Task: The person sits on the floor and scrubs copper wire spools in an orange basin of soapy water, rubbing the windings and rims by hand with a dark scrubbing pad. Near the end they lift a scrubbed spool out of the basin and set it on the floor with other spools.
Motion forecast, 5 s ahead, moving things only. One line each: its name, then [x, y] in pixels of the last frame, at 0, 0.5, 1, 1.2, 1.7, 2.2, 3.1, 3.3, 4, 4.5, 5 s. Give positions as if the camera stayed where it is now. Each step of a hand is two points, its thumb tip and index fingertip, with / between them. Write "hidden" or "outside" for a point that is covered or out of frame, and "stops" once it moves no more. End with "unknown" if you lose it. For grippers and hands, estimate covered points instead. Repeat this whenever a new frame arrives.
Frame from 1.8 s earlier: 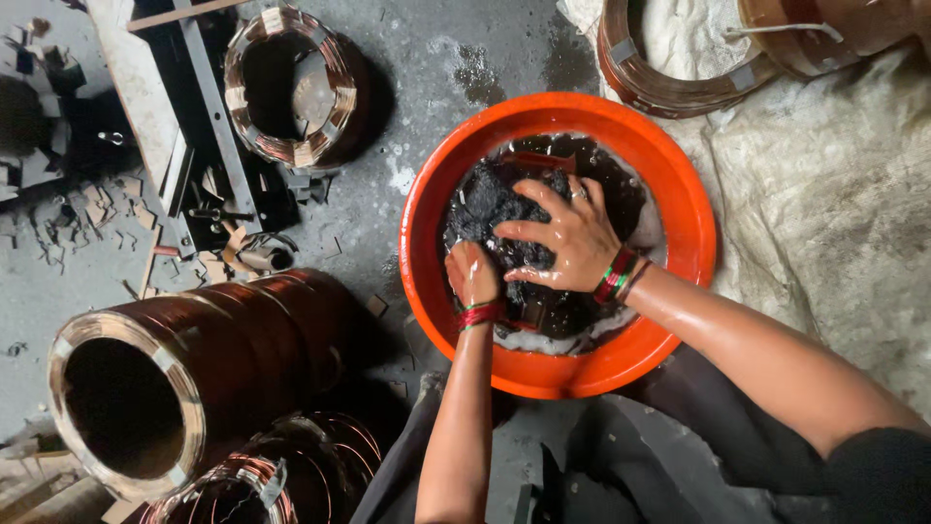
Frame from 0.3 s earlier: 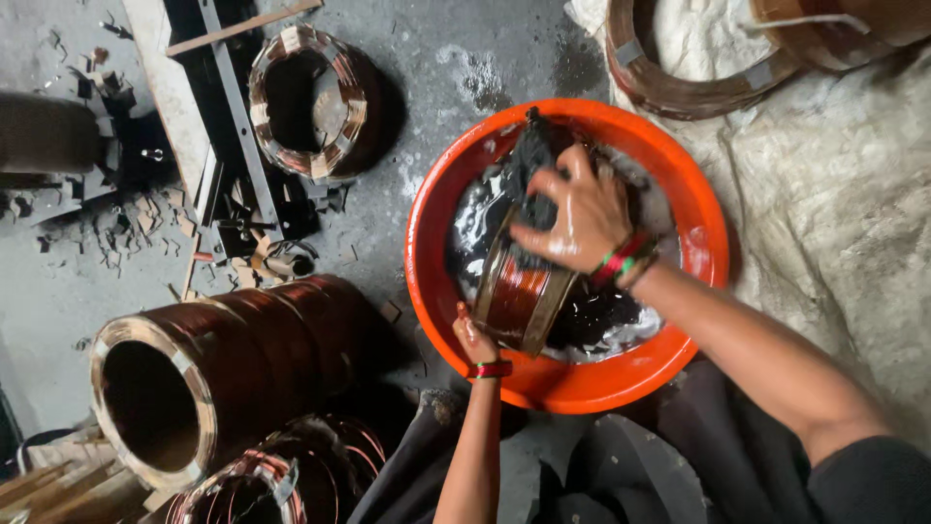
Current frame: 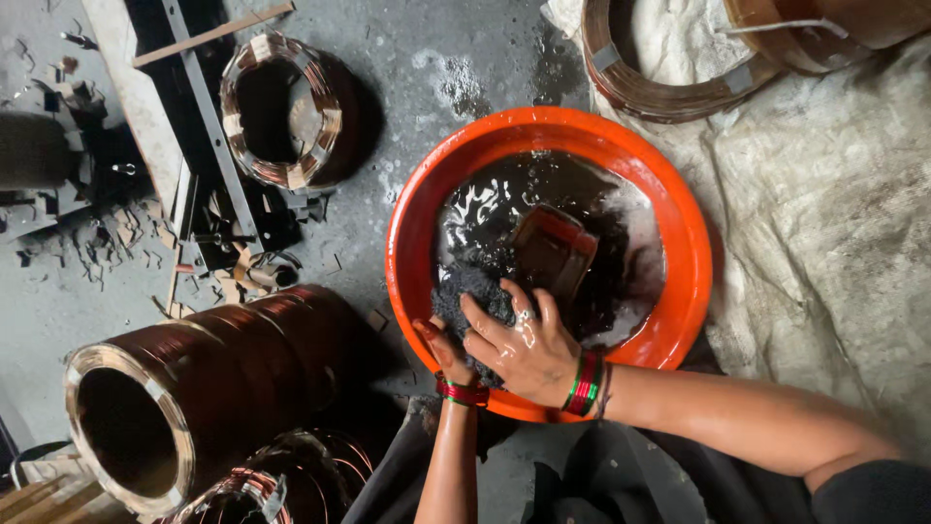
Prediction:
copper wire spool with brown rims: [541, 269] [505, 288] [503, 267] [495, 262] [488, 260] [473, 250] [452, 276] [426, 284] [601, 178] outside hidden
dark scrubbing pad: [471, 298] [534, 175] hidden hidden hidden [539, 304] hidden hidden hidden [554, 216] [554, 216]
left hand: [423, 325]/[452, 295] [429, 318]/[449, 327] [427, 305]/[457, 319] [420, 296]/[440, 319] [408, 290]/[443, 297] [390, 277]/[407, 267] [372, 304]/[381, 280] [317, 315]/[326, 287] [451, 149]/[478, 174] [823, 81]/[799, 107] [916, 157]/[917, 69]
right hand: [488, 351]/[476, 327] [528, 179]/[538, 163] [524, 297]/[528, 277] [510, 281]/[509, 261] [509, 249]/[506, 230] [538, 315]/[537, 294] [481, 210]/[496, 191] [481, 218]/[498, 197] [725, 160]/[747, 140] outside unknown

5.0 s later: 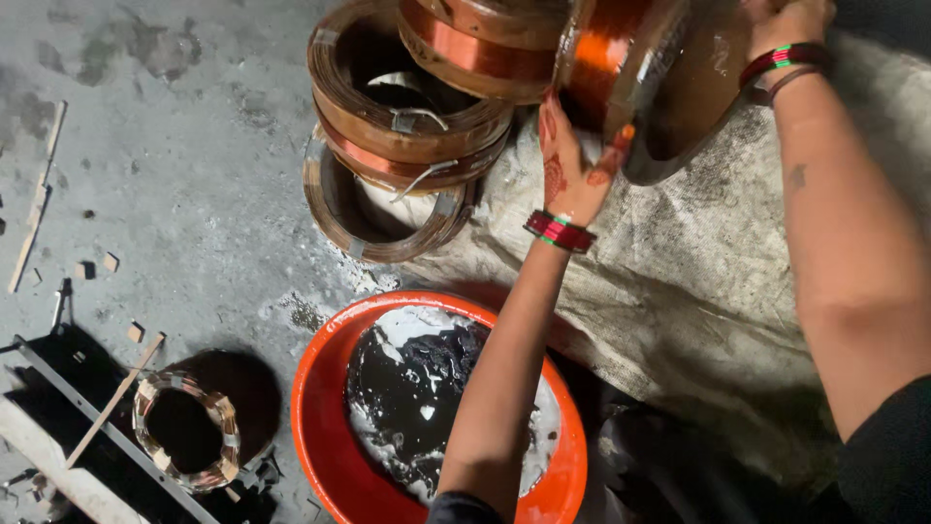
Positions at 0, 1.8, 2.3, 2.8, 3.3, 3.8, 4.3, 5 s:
copper wire spool with pale rim: outside outside outside outside outside outside [339, 446] [414, 410]
left hand: [619, 139]/[560, 97] outside outside outside outside outside outside outside

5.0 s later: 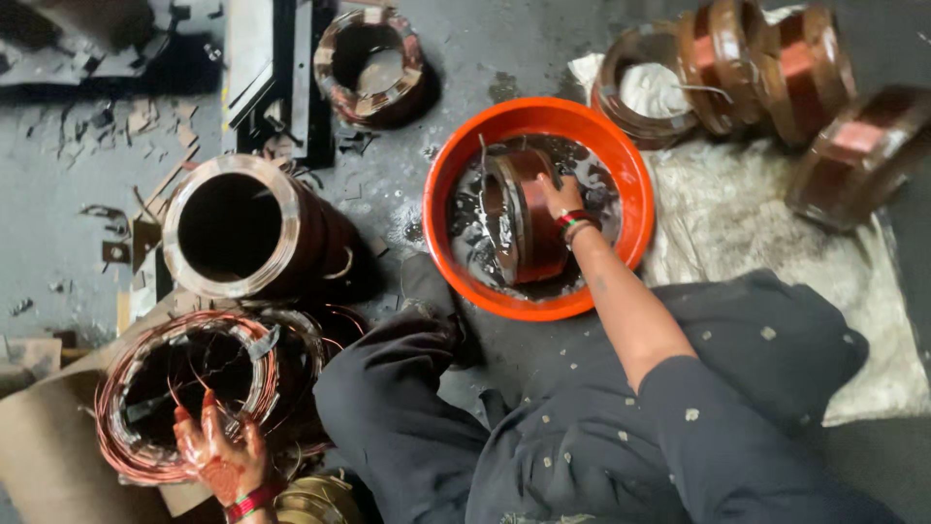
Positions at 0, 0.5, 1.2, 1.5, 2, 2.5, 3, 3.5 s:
dark scrubbing pad: hidden hidden hidden hidden [562, 227] [567, 175] [548, 188] [542, 171]
left hand: [247, 414]/[209, 397] [173, 356]/[146, 332] [513, 202]/[488, 203] [503, 212]/[496, 227] [490, 231]/[479, 243] [519, 207]/[516, 212] [538, 223]/[539, 226] [534, 181]/[535, 193]
right hand: [532, 166]/[546, 178] [524, 219]/[524, 166] [630, 142]/[625, 119] [572, 197]/[575, 172] [546, 213]/[547, 197] [567, 187]/[562, 169] [536, 193]/[539, 172] [541, 192]/[533, 162]

